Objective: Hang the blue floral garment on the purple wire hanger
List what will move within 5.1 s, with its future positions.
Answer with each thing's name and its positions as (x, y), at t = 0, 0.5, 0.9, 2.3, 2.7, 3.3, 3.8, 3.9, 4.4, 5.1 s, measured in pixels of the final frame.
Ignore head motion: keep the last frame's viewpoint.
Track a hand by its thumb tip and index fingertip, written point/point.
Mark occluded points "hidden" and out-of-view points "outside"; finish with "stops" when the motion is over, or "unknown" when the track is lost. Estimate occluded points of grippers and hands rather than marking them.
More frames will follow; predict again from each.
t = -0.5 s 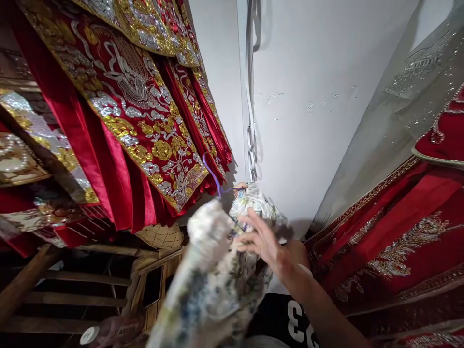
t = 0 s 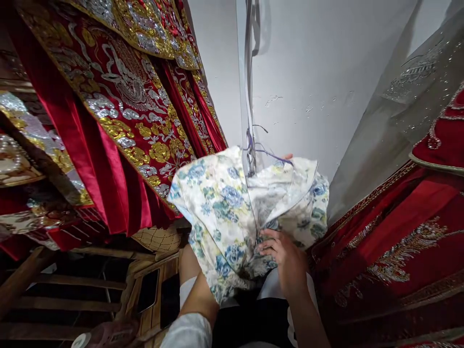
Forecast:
blue floral garment: (243, 217) (239, 217) (245, 212) (245, 206) (259, 226) (263, 261) (260, 234) (251, 235) (250, 223) (260, 212)
right hand: (280, 236)/(265, 233) (248, 245)/(252, 260) (254, 244)/(253, 258) (259, 211)/(260, 221) (273, 235)/(273, 249) (270, 223)/(252, 236) (266, 199)/(258, 188) (264, 194)/(257, 180) (281, 194)/(276, 195) (296, 179)/(298, 180)

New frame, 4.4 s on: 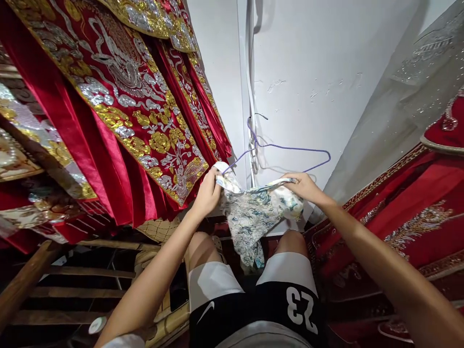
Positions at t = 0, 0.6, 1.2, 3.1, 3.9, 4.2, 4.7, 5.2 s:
blue floral garment: (254, 213) (264, 201) (261, 207) (244, 199) (254, 201) (254, 201) (249, 204) (256, 199)
left hand: (222, 185)/(223, 183) (216, 164)/(220, 166) (220, 159)/(219, 165) (216, 183)/(234, 182) (264, 248)/(255, 230) (270, 251)/(268, 239) (260, 250)/(258, 243) (267, 239)/(269, 241)
right hand: (284, 184)/(279, 185) (300, 168)/(302, 169) (305, 169)/(288, 169) (294, 173)/(298, 162) (267, 234)/(275, 242) (275, 231)/(282, 243) (273, 230)/(276, 237) (270, 237)/(270, 243)

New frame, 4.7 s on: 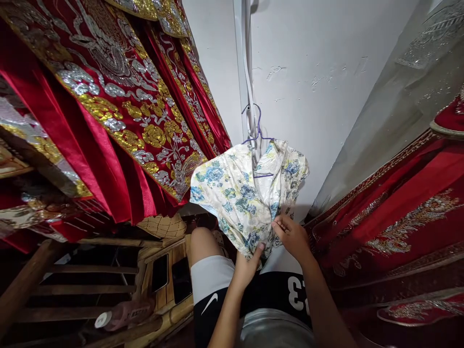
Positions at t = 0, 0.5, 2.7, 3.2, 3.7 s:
blue floral garment: (249, 198) (255, 193) (274, 216) (269, 250) (279, 249)
left hand: (260, 243)/(258, 236) (268, 232)/(269, 234) (233, 204)/(235, 207) (273, 231)/(280, 232) (248, 269)/(249, 261)
right hand: (273, 223)/(276, 230) (270, 230)/(271, 236) (301, 214)/(307, 226) (282, 217)/(269, 226) (296, 224)/(295, 223)

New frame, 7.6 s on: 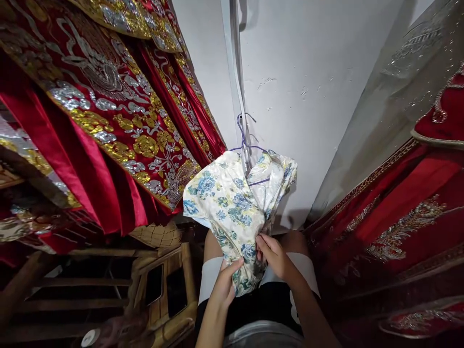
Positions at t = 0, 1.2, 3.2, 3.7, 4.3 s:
blue floral garment: (241, 211) (251, 202) (276, 230) (265, 262) (244, 214)
right hand: (257, 237)/(258, 254) (249, 160)/(248, 166) (275, 217)/(253, 224) (270, 245)/(275, 246) (273, 179)/(270, 182)

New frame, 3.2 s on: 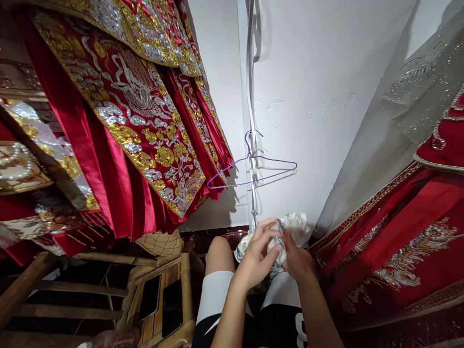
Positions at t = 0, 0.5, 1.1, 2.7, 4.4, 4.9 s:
blue floral garment: (281, 244) (270, 277) (249, 225) (255, 219) (260, 211) (248, 215)
left hand: (278, 244)/(281, 240) (249, 267)/(233, 274) (213, 215)/(213, 224) (201, 195)/(211, 190) unknown
right hand: (280, 230)/(257, 236) (276, 259)/(280, 260) (278, 192)/(275, 194) (307, 188)/(292, 192) (264, 307)/(255, 247) (280, 259)/(263, 257)

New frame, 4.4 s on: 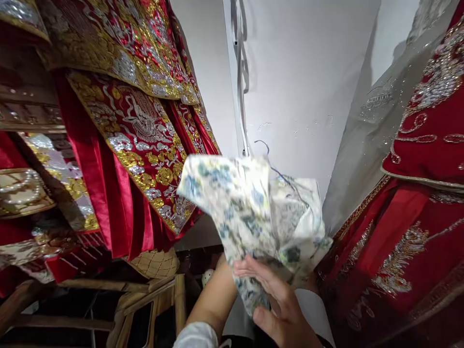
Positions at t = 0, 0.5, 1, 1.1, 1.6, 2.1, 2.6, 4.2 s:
blue floral garment: (254, 222) (243, 227) (247, 231) (247, 232) (252, 227) (253, 223) (257, 227) (263, 279)
right hand: (259, 317)/(250, 258) (276, 270)/(260, 270) (262, 252)/(264, 269) (261, 252)/(261, 271) (258, 259)/(261, 272) (263, 228)/(264, 238) (264, 193)/(263, 201) unknown

